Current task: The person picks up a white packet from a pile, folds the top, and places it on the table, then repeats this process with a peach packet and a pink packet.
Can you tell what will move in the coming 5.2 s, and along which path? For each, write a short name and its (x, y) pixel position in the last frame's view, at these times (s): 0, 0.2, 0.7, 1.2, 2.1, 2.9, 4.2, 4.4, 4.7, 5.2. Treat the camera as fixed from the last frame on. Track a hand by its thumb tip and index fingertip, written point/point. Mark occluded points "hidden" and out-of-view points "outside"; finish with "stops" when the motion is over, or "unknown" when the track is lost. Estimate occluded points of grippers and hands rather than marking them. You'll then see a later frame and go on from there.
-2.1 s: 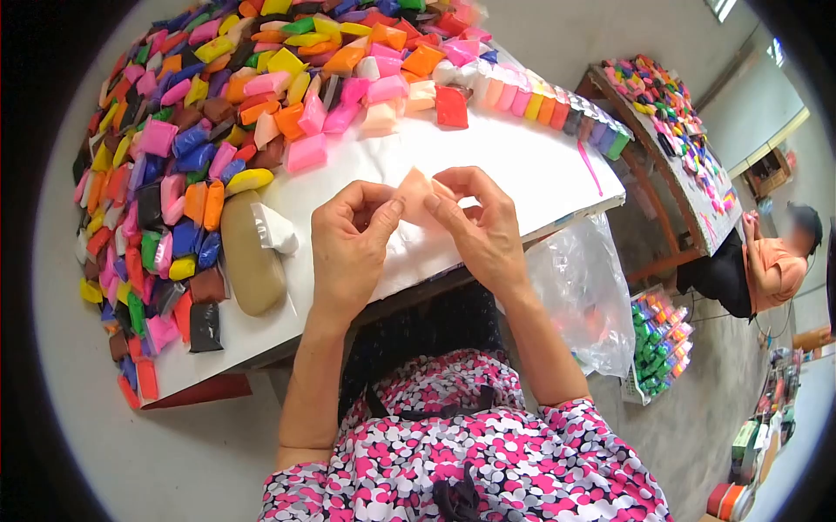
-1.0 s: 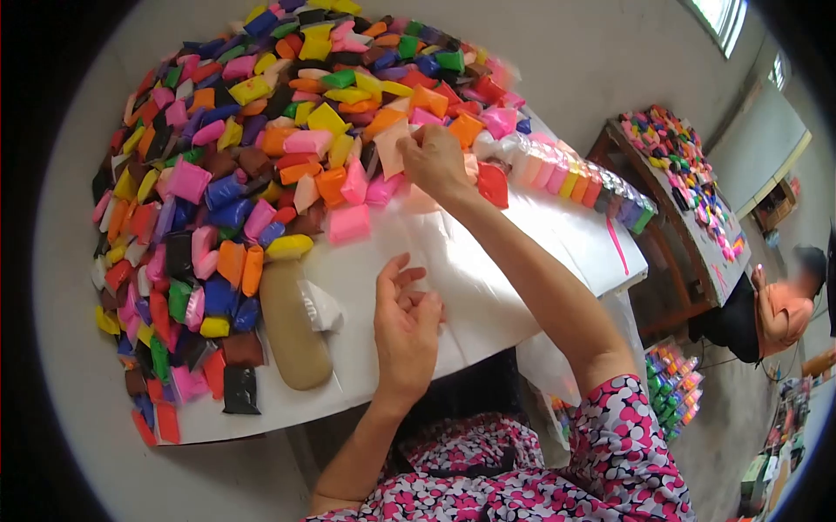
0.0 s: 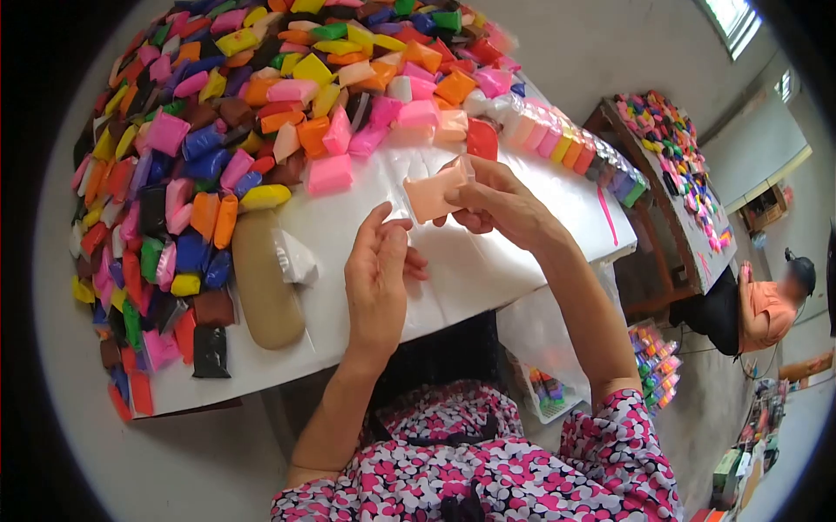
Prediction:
peach clay packet: (434, 194) (430, 225) (444, 247) (445, 255) (421, 240) (424, 241) (413, 231) (422, 243) stops
left hand: (397, 227)/(400, 207) (400, 225)/(423, 233) (427, 231)/(438, 260) (441, 223)/(452, 258) (419, 210)/(425, 238) (421, 208)/(427, 241) (424, 219)/(435, 252) (420, 215)/(439, 253) (408, 210)/(435, 252) (413, 208)/(438, 243)
right hand: (450, 187)/(443, 186) (442, 206)/(440, 222) (440, 204)/(437, 230) (430, 204)/(421, 213) (439, 271)/(445, 262) (440, 266)/(452, 265) (449, 247)/(462, 255) (473, 242)/(473, 243) (450, 255)/(451, 250) (446, 255)/(452, 252)

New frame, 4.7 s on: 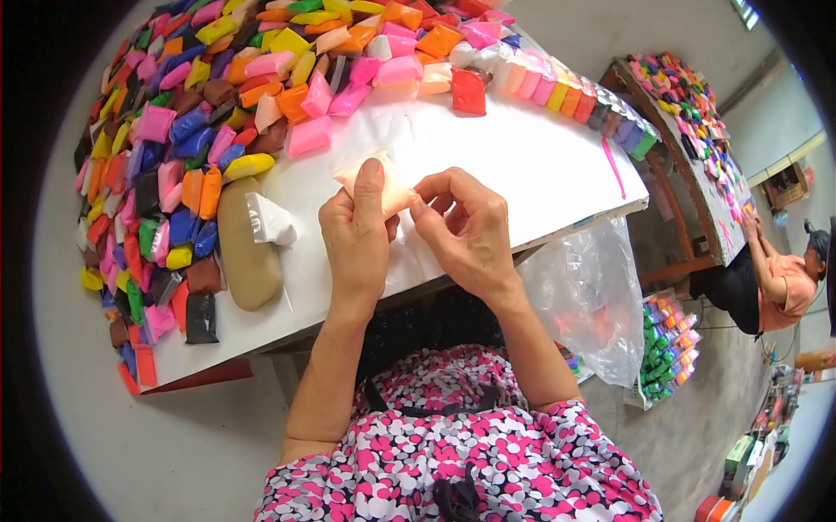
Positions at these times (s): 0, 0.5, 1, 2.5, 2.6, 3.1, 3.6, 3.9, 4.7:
peach clay packet: (381, 188) (387, 186) (397, 188) (419, 202) (420, 201) (414, 201) (415, 202) (417, 204) (423, 210)
left hand: (367, 158)/(405, 202) (375, 155)/(408, 192) (413, 189)/(407, 160) (415, 216)/(418, 206) (413, 217)/(417, 204) (411, 223)/(416, 209) (416, 229)/(421, 216) (417, 228)/(418, 215) (414, 220)/(420, 207)
right hand: (420, 203)/(422, 198) (416, 203)/(423, 201) (426, 201)/(437, 201) (428, 216)/(441, 214) (431, 217)/(443, 213) (433, 218)/(438, 215) (436, 223)/(441, 220) (439, 223)/(441, 221) (442, 212)/(452, 210)

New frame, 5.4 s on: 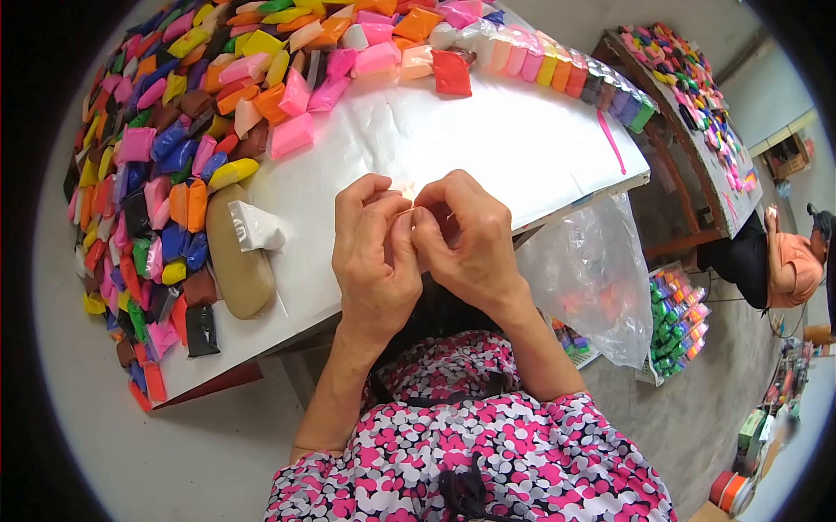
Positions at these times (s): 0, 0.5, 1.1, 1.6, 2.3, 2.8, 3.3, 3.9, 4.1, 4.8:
peach clay packet: (406, 197) (401, 203) (403, 198) (405, 196) (399, 209) (357, 212) (356, 213) (335, 216) (341, 214) (345, 229)
left hand: (401, 214)/(405, 201) (396, 206)/(397, 198) (393, 208)/(396, 200) (401, 212)/(400, 200) (395, 224)/(402, 214) (358, 223)/(370, 204) (345, 219)/(357, 205) (322, 212)/(334, 200) (323, 213)/(336, 202) (306, 197)/(330, 211)
right hand: (419, 216)/(428, 207) (447, 192)/(454, 193) (423, 207)/(432, 207) (421, 211)/(431, 208) (409, 173)/(412, 187) (353, 200)/(363, 192) (343, 206)/(366, 195) (344, 220)/(351, 193) (350, 199)/(362, 199) (382, 151)/(399, 172)

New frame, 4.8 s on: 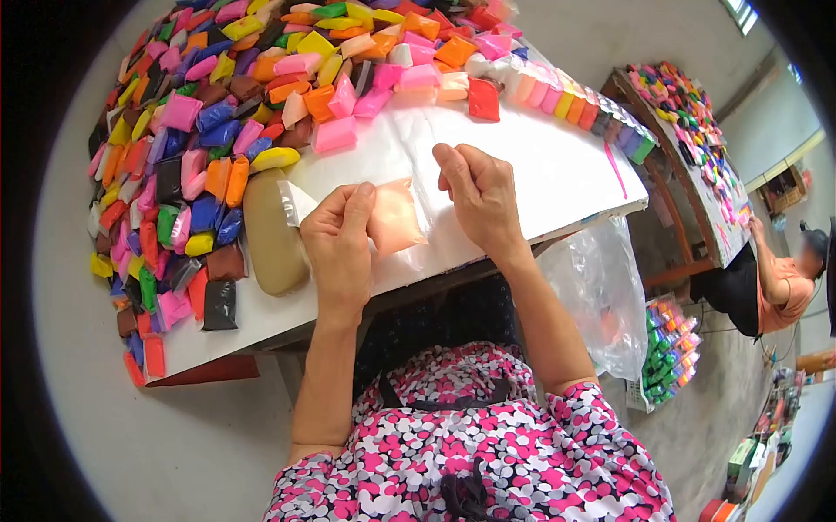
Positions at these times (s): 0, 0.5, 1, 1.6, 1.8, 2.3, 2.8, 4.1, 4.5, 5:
peach clay packet: (395, 217) (395, 209) (402, 194) (436, 206) (435, 207) (429, 206) (432, 210) (449, 212) (378, 205) (320, 191)
left hand: (364, 183)/(383, 199) (360, 176)/(380, 201) (380, 188)/(391, 177) (419, 232)/(411, 205) (419, 228)/(407, 219) (420, 221)/(413, 223) (419, 227)/(416, 230) (407, 235)/(409, 226) (317, 267)/(309, 237) (292, 237)/(260, 180)
right hand: (434, 155)/(443, 175) (432, 181)/(433, 204) (414, 202)/(426, 211) (441, 170)/(443, 187) (436, 172)/(440, 192) (452, 221)/(466, 207) (460, 222)/(472, 219) (489, 232)/(487, 185) (381, 230)/(371, 157) (327, 212)/(315, 166)

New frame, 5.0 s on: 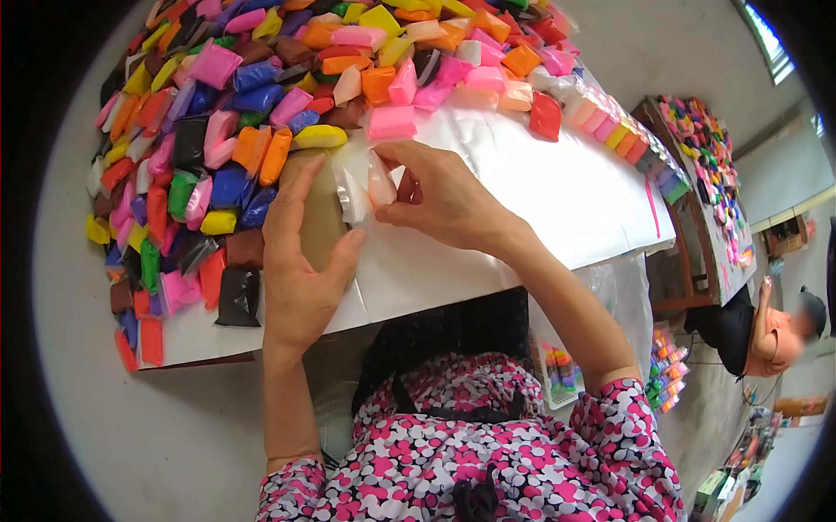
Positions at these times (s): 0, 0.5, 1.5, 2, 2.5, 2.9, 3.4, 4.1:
peach clay packet: (380, 185) (378, 184) (379, 186) (386, 189) (378, 190) (385, 194) (393, 192) (390, 205)
white clay packet: (350, 196) (350, 196) (355, 192) (358, 197) (356, 201) (363, 206) (366, 204) hidden
left hand: (346, 235)/(316, 162) (356, 235)/(327, 168) (369, 215)/(349, 164) (366, 228)/(355, 156) (361, 229)/(352, 173) (385, 223)/(378, 160) (383, 212)/(391, 151) (384, 218)/(403, 172)
right hand: (386, 210)/(378, 155) (382, 217)/(374, 168) (387, 219)/(371, 170) (395, 219)/(393, 179) (385, 220)/(378, 182) (393, 224)/(385, 182) (393, 227)/(392, 188) (391, 221)/(400, 197)

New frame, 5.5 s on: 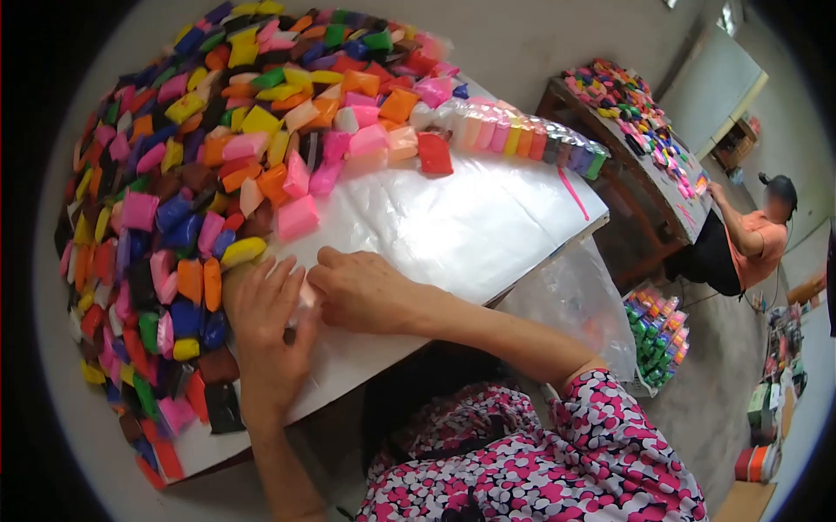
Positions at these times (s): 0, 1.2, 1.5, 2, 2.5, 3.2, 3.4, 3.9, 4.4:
left hand: (312, 312)/(301, 270) (313, 317)/(301, 268) (302, 320)/(281, 267) (387, 410)/(383, 388) (415, 367)/(414, 351) stops
right hand: (328, 310)/(328, 287) (321, 312)/(324, 279) (334, 321)/(325, 266) (338, 253)/(337, 222) (278, 206)/(277, 192) (279, 188)/(273, 183) (301, 192)/(300, 189) (313, 212)/(312, 202) (325, 183)/(326, 178)

